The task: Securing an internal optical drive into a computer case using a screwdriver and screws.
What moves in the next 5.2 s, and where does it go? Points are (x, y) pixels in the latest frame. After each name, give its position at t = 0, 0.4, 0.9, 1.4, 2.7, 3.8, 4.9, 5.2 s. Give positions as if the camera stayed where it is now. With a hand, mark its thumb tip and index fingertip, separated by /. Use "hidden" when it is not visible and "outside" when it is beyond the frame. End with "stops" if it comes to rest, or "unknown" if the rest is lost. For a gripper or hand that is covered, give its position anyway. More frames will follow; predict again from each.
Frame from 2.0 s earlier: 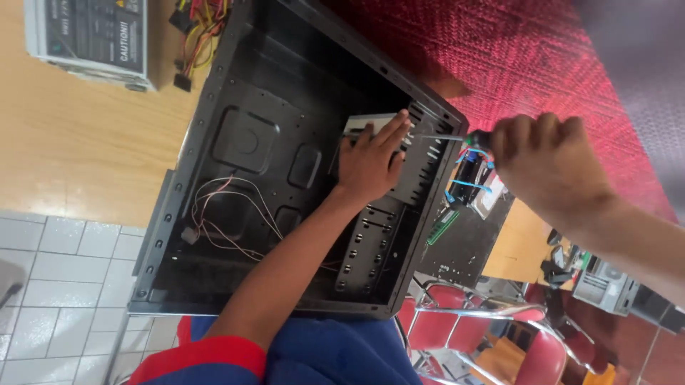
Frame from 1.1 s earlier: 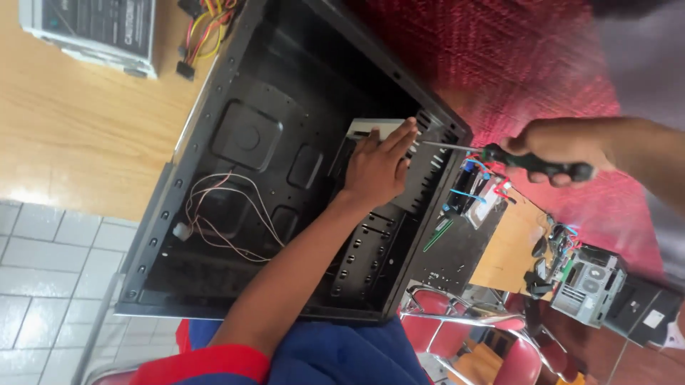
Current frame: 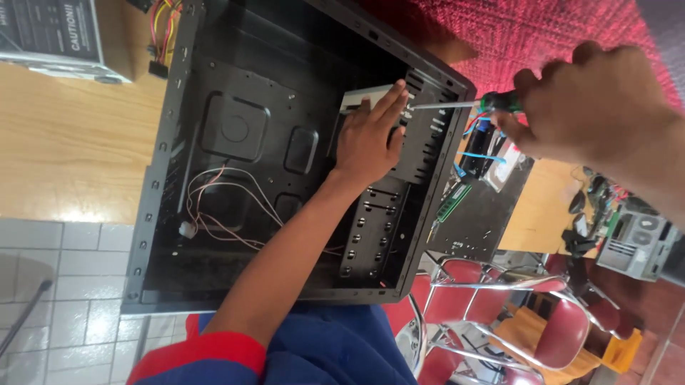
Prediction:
screwdriver with green and black handle: (484, 103) (476, 101) (479, 116) (478, 112) (476, 94) (428, 266) (425, 264) (508, 229)
left hand: (401, 129)/(404, 93) (401, 128)/(405, 92) (401, 127)/(404, 91) (401, 129)/(404, 92) (402, 130)/(406, 93) (393, 96)/(388, 95) (392, 263)/(395, 262) (357, 261)/(357, 248)
right hand: (506, 118)/(541, 88) (518, 105)/(540, 99) (493, 113)/(524, 137) (550, 133)/(523, 122) (554, 49)/(523, 57) (426, 298)/(435, 289) (424, 270)/(424, 264) (480, 230)/(483, 238)

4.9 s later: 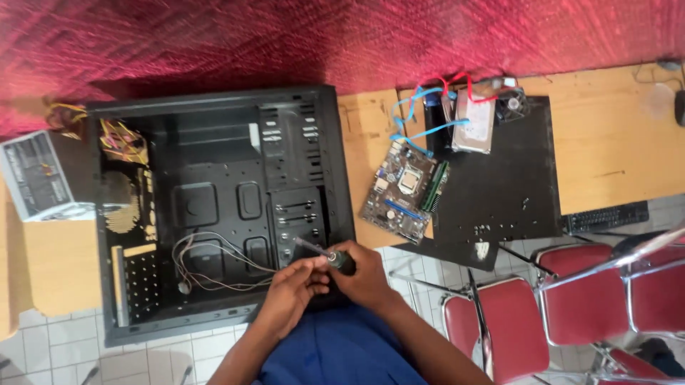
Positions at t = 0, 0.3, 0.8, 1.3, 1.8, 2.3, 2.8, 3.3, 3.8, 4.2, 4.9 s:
screwdriver with green and black handle: (330, 256) (499, 190) (508, 205) (508, 206) (503, 209) (476, 211) (338, 222) (313, 276) (322, 288) (338, 286) (303, 254)
small silver screw: hidden hidden hidden hidden hidden hidden hidden (202, 254) (210, 257) (219, 265) (259, 195)
left hand: (310, 265)/(324, 264) (254, 270)/(258, 260) (250, 274)/(254, 266) (251, 275)/(255, 266) (251, 274)/(258, 267) (303, 270)/(312, 248) (271, 290)/(284, 283) (195, 262)/(211, 261) (203, 261)/(216, 255) (209, 272)/(220, 260) (244, 205)/(252, 198)
right hand: (327, 262)/(333, 256) (466, 204)/(475, 211) (488, 231)/(500, 227) (490, 220)/(504, 226) (491, 227)/(503, 229) (436, 232)/(444, 229) (310, 276)/(324, 262) (325, 299)/(321, 279) (337, 316)/(338, 279) (349, 319)/(354, 281) (321, 282)/(315, 262)

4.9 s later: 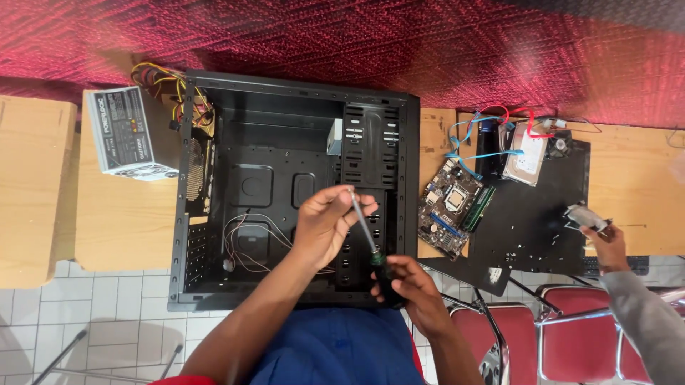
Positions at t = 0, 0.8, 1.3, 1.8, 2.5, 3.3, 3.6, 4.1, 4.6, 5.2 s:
screwdriver with green and black handle: (376, 252) (422, 151) (416, 141) (385, 108) (361, 100) (371, 107) (375, 112) (374, 114) (379, 104) (372, 108)
small silver screw: (351, 189) (359, 128) (353, 129) (347, 127) (337, 122) (340, 128) stops
left hand: (347, 197)/(354, 191) (366, 162)/(348, 120) stops
right hand: (393, 282)/(385, 261) (447, 167)/(442, 152) (439, 152)/(435, 142) (423, 107)/(399, 97) (388, 92)/(393, 83) (403, 113)/(385, 86) (392, 113)/(392, 89) (409, 127)/(394, 98) (397, 82)/(424, 87) (371, 95)/(429, 102)

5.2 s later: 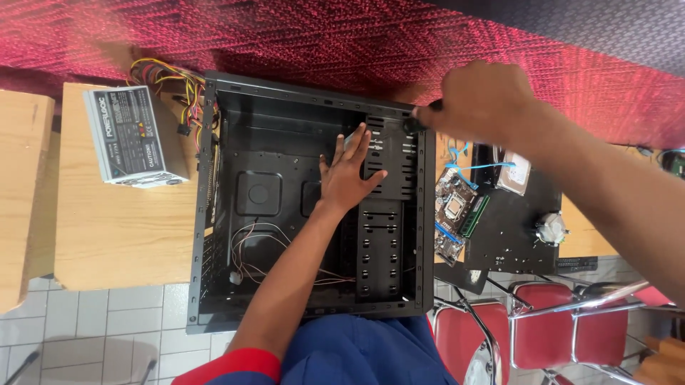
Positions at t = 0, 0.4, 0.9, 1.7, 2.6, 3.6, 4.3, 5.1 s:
left hand: (385, 174)/(368, 130) (386, 175)/(368, 131) (386, 175)/(368, 131) (386, 175)/(369, 131) (384, 170)/(353, 125) (384, 170)/(353, 126) (384, 171)/(358, 127) (358, 167)/(362, 124)
right hand: (415, 110)/(472, 121) (445, 113)/(451, 92) (453, 121)/(451, 107) (445, 138)/(464, 142) (432, 133)/(444, 97) (441, 122)/(465, 105) (459, 126)/(445, 119) (452, 120)/(457, 95)

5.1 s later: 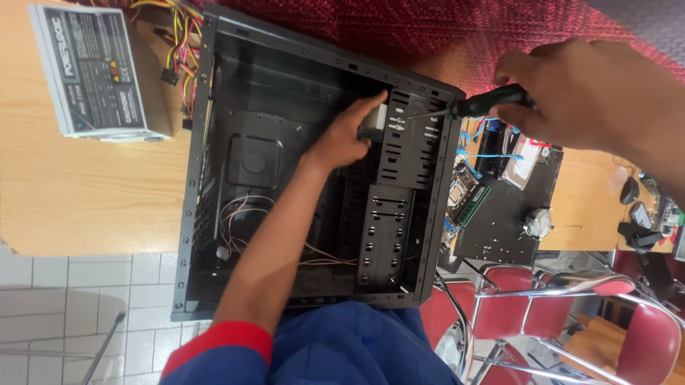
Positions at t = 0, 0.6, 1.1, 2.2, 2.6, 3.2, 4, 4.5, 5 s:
screwdriver with green and black handle: (452, 110) (456, 117) (452, 105) (455, 123) (448, 112) (457, 102) (444, 126) (466, 127) (451, 110)
left hand: (375, 145)/(388, 95) (374, 134)/(389, 96) (370, 130)/(399, 110) (371, 131)/(401, 108) (371, 132)/(400, 109) (372, 131)/(401, 108) stops
right hand: (506, 110)/(514, 79) (507, 138)/(503, 96) (492, 120)/(502, 74) (489, 111)/(527, 140) (522, 107)/(499, 103) (495, 130)/(505, 77) (479, 135)/(474, 116) (482, 160)/(502, 151) (495, 120)/(490, 126)

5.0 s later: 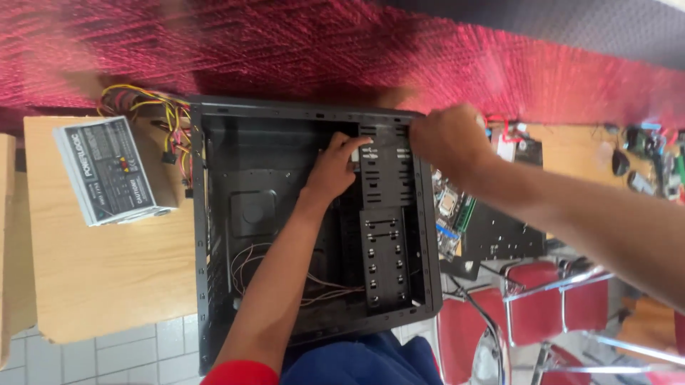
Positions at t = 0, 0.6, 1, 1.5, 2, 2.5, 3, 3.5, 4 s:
screwdriver with green and black handle: (409, 137) (502, 184) (571, 218) (488, 303) (509, 245) (511, 243) (511, 238) (487, 237) (498, 234)
left hand: (348, 165)/(370, 140) (343, 168)/(370, 138) (352, 165)/(364, 142) (361, 301)/(350, 293) (354, 285)/(339, 271) (354, 283)/(337, 270) (357, 278)/(343, 266) (356, 271)/(353, 260) (354, 272)/(352, 261)
right hand: (448, 137)/(446, 143) (433, 157)/(431, 140) (545, 224)/(552, 240) (467, 299)/(465, 305) (490, 257)/(494, 260) (493, 254)/(496, 256) (487, 250)/(496, 257) (478, 257)/(486, 262) (483, 250)/(489, 255)

